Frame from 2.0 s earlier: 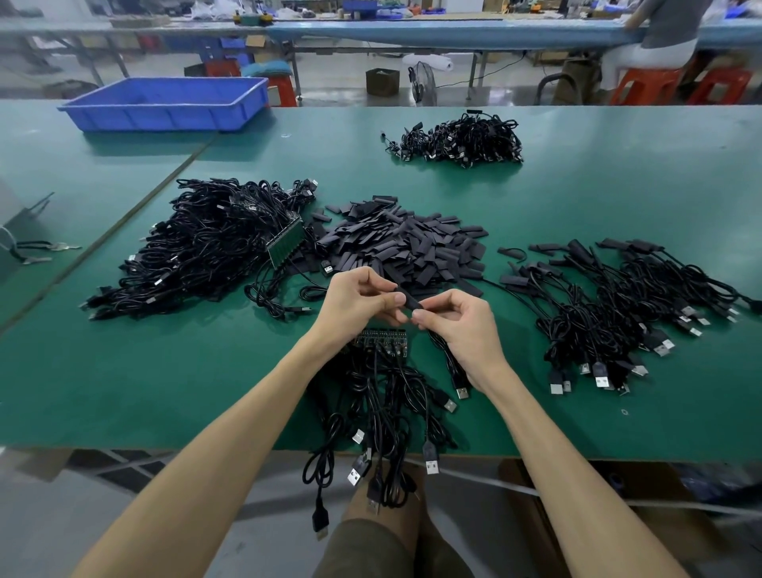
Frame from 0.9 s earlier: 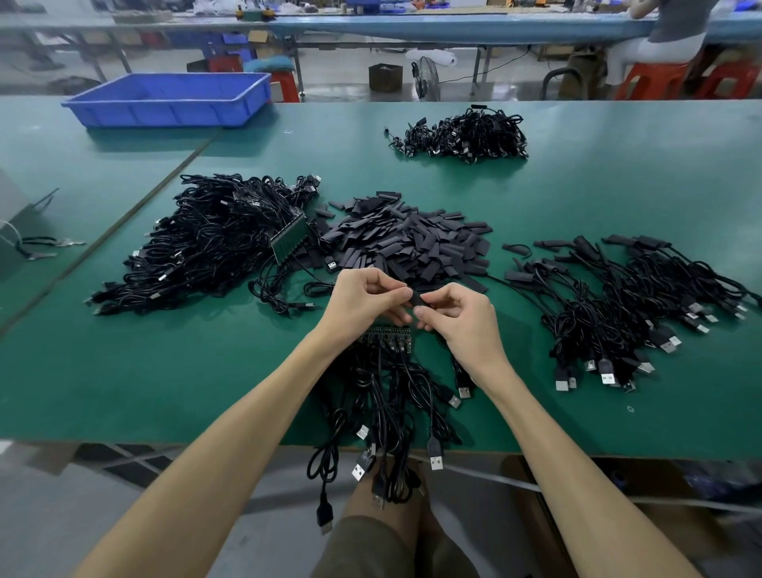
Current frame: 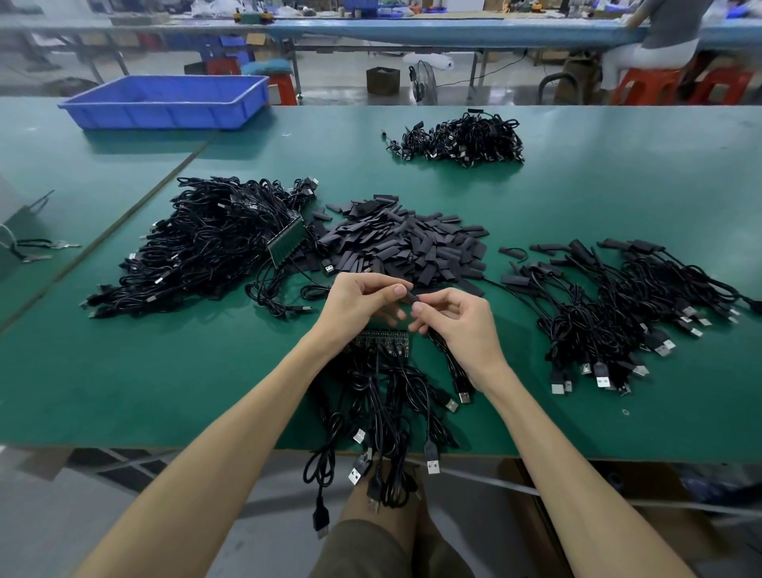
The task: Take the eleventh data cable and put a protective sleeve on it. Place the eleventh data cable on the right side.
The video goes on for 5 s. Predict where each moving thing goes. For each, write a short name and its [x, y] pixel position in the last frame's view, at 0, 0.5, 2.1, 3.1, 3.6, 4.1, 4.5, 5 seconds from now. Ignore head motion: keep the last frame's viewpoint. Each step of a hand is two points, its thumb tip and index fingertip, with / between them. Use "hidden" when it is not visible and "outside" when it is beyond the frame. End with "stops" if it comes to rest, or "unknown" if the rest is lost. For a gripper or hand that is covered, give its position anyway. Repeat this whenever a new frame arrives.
black coiled USB cable: [452, 362] [453, 364] [460, 341] [553, 329] [573, 340] [569, 339] hidden hidden
flat black protective sleeve: [413, 297] [412, 297] [441, 260] hidden hidden hidden hidden hidden
left hand: [401, 290]/[406, 287] [403, 290]/[409, 284] [451, 313]/[440, 325] [541, 302]/[538, 308] [570, 317]/[554, 326] [424, 277]/[441, 273] [380, 333]/[376, 330] [389, 322]/[394, 327]
right hand: [417, 308]/[418, 304] [415, 310]/[416, 306] [442, 287]/[442, 285] unknown

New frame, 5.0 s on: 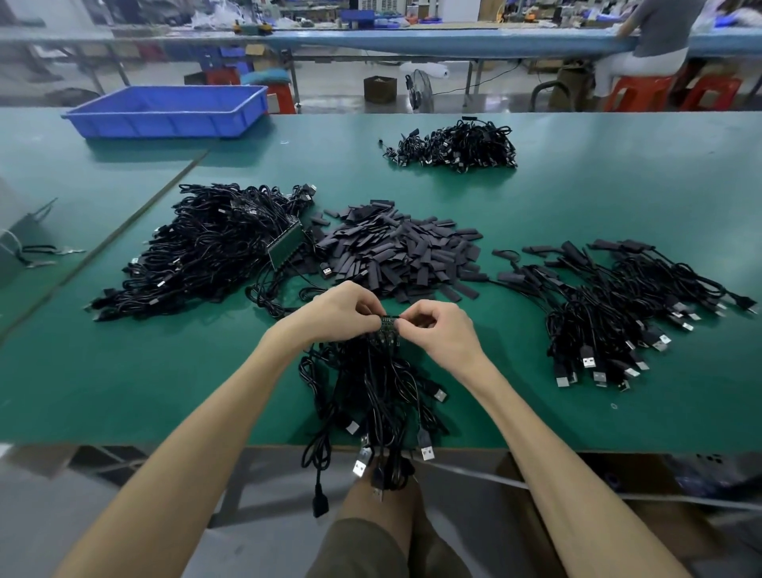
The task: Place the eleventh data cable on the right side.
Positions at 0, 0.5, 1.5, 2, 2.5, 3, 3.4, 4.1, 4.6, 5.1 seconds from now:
black coiled USB cable: hidden hidden [408, 380] [406, 384] [399, 392] [404, 424] [412, 418] [426, 366] [442, 384] [450, 389]
circuit board strip with bunch of black cables: [371, 387] [372, 386] [368, 386] [368, 394] [350, 389] [332, 386] [339, 383] stops
flat black protective sleeve: hidden hidden hidden hidden hidden hidden hidden hidden [376, 279] [423, 281]
left hand: [384, 321]/[389, 325] [394, 321]/[385, 327] [385, 319]/[379, 325] [413, 331]/[394, 332] [378, 317]/[377, 338] [378, 319]/[373, 330] [439, 362]/[421, 382] [387, 273]/[383, 296] [372, 280]/[368, 288] [418, 294]/[417, 291]
right hand: [394, 324]/[401, 330] [394, 322]/[401, 327] [402, 320]/[410, 325] [405, 311]/[406, 317] [410, 306]/[411, 312] [422, 307]/[417, 314] [425, 299]/[416, 315] [440, 289]/[430, 295] [444, 285]/[418, 296] [436, 284]/[419, 307]

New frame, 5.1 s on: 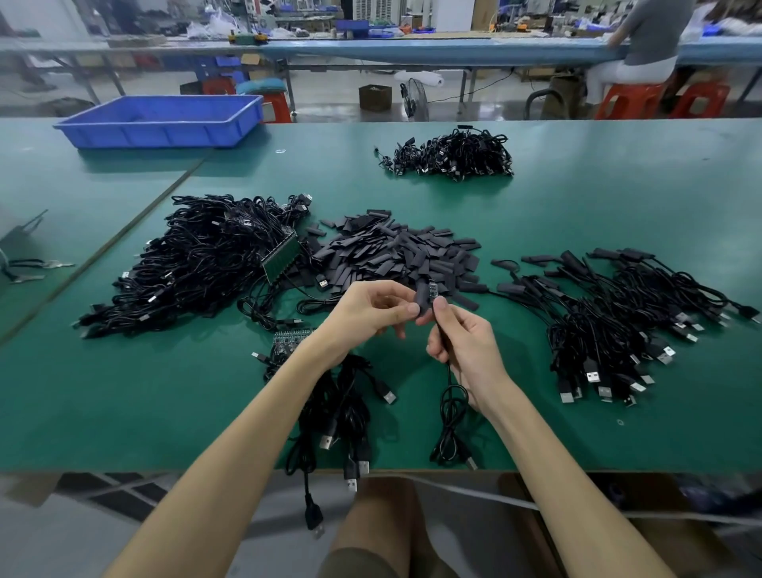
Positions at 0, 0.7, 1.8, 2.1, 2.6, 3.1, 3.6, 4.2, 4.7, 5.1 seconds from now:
black coiled USB cable: [452, 408] [459, 412] [458, 418] [460, 418] [461, 419] [459, 422] stops
flat black protective sleeve: [423, 296] [412, 305] [393, 288] [392, 287] [388, 291] [387, 290] [390, 296] [390, 298] [390, 298] [395, 303]
left hand: [417, 309]/[416, 305] [412, 311]/[421, 305] [396, 293]/[402, 284] [396, 295]/[403, 284] [397, 298]/[402, 295] [395, 299]/[399, 299] [399, 305]/[400, 304] [403, 306]/[401, 298] [402, 306]/[402, 298] [407, 314]/[406, 305]
right hand: [436, 298]/[419, 322] [419, 312]/[419, 326] [422, 313]/[414, 331] [422, 313]/[416, 331] [420, 316]/[416, 333] [417, 317]/[415, 336] stops

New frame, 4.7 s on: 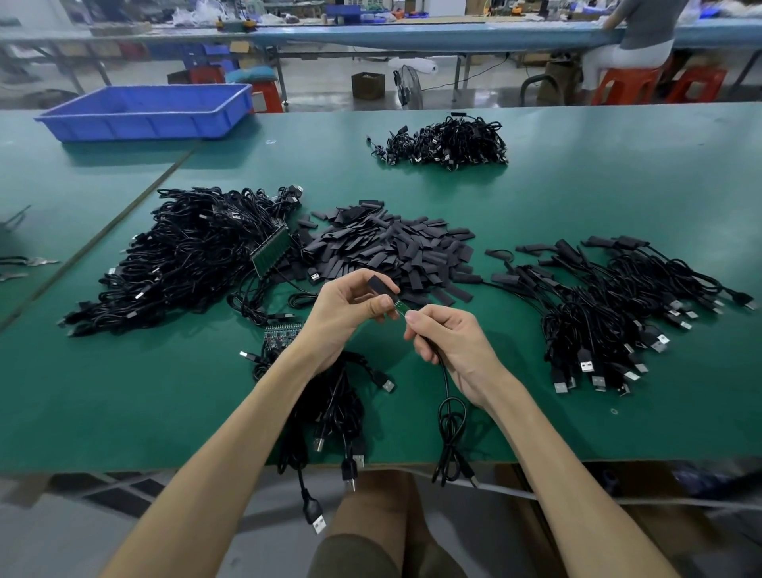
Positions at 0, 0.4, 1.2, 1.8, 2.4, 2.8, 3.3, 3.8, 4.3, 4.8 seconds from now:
black coiled USB cable: [451, 420] [452, 416] [446, 406] stops
flat black protective sleeve: [382, 290] [388, 295] [390, 297] [393, 306] [395, 321] [396, 326] [395, 318] [395, 320] stops
left hand: [395, 298]/[395, 289] [399, 305]/[399, 297] [391, 292]/[394, 310] [394, 295]/[390, 320] [397, 309]/[391, 328] [398, 319]/[397, 335] [394, 309]/[394, 327] [393, 314]/[398, 328] [394, 315]/[399, 325] [396, 324]/[397, 331]
right hand: [406, 312]/[409, 336] [410, 309]/[409, 332] [410, 309]/[411, 321] [407, 312]/[409, 317] [409, 318]/[411, 323] [407, 320]/[409, 323] [414, 311]/[403, 315] [405, 324]/[404, 324] [403, 326]/[404, 327] [400, 332]/[402, 330]

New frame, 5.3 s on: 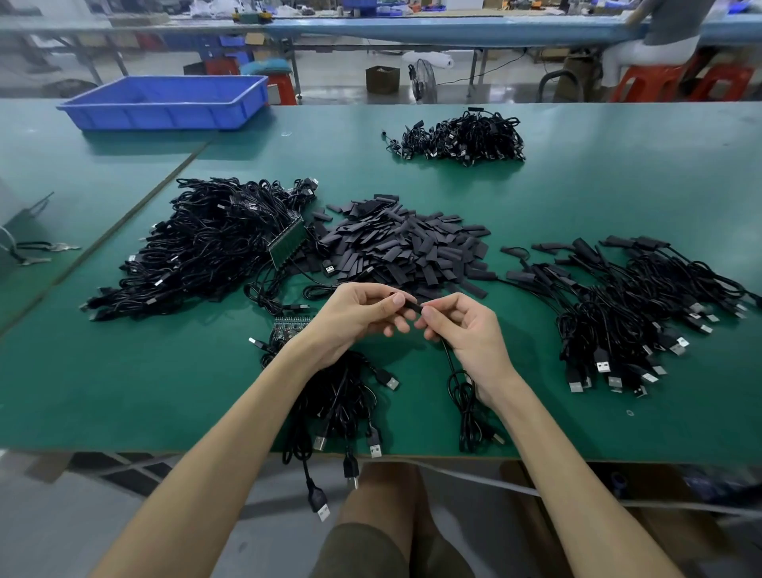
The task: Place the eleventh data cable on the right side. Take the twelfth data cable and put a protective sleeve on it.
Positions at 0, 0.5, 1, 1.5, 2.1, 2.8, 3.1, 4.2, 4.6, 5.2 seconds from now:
black coiled USB cable: [463, 391] [460, 389] [468, 377] [558, 299] [580, 315] hidden hidden hidden hidden hidden
circuit board strip with bunch of black cables: [332, 390] [332, 390] [332, 390] [332, 390] [332, 390] [323, 379] [360, 380] [363, 384] [362, 384] [348, 376]
flat black protective sleeve: [412, 305] [408, 297] [460, 253] [524, 198] hidden hidden hidden hidden hidden hidden
left hand: [402, 300]/[411, 304] [394, 285]/[399, 305] [476, 337]/[449, 354] [553, 269]/[541, 287] [550, 280]/[556, 278] [349, 322]/[340, 311] [403, 323]/[402, 312] [405, 319]/[407, 312] [396, 322]/[401, 312] [360, 307]/[368, 302]
right hand: [425, 312]/[425, 313] [420, 311]/[419, 306] [454, 293]/[453, 282] [461, 295]/[452, 289] [455, 293]/[439, 287] [431, 307]/[425, 303] [406, 320]/[409, 316] [408, 322]/[417, 323] [405, 324]/[414, 323] [419, 314]/[427, 314]

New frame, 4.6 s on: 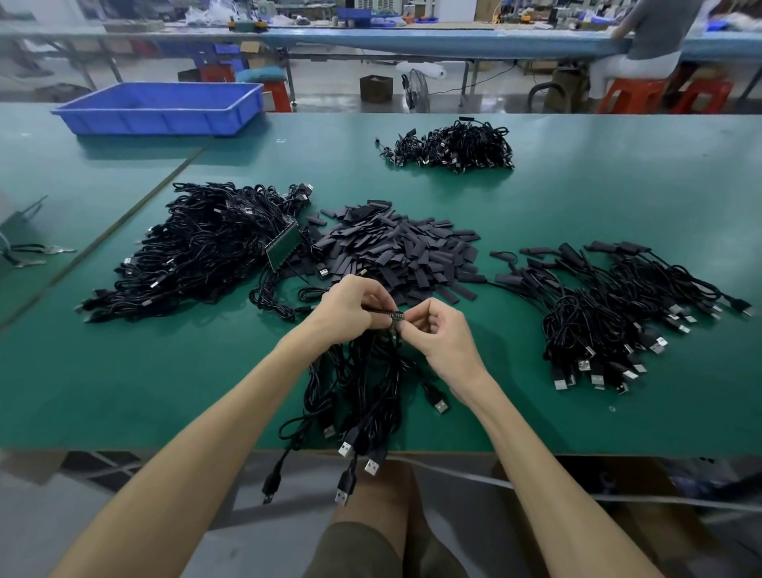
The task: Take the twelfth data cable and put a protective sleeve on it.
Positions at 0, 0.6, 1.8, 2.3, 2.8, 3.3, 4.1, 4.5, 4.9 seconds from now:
black coiled USB cable: [399, 367] [385, 370] [438, 349] [436, 350] [416, 349] [430, 356] [443, 363] [441, 363] [443, 370]
circuit board strip with bunch of black cables: [355, 384] [341, 376] [350, 373] stops
left hand: [388, 324]/[393, 314] [353, 309]/[361, 305] [438, 298]/[431, 317] [428, 304]/[430, 314] [423, 282]/[426, 261] [430, 285]/[423, 285] [394, 292]/[403, 266] [378, 294]/[385, 283] [388, 287]/[398, 277]
right hand: [397, 326]/[405, 325] [410, 316]/[418, 316] [440, 290]/[430, 293] [442, 288]/[435, 275] [427, 298]/[423, 284] [428, 295]/[424, 296] [423, 301]/[425, 307] [422, 302]/[425, 307] [415, 309]/[425, 316]

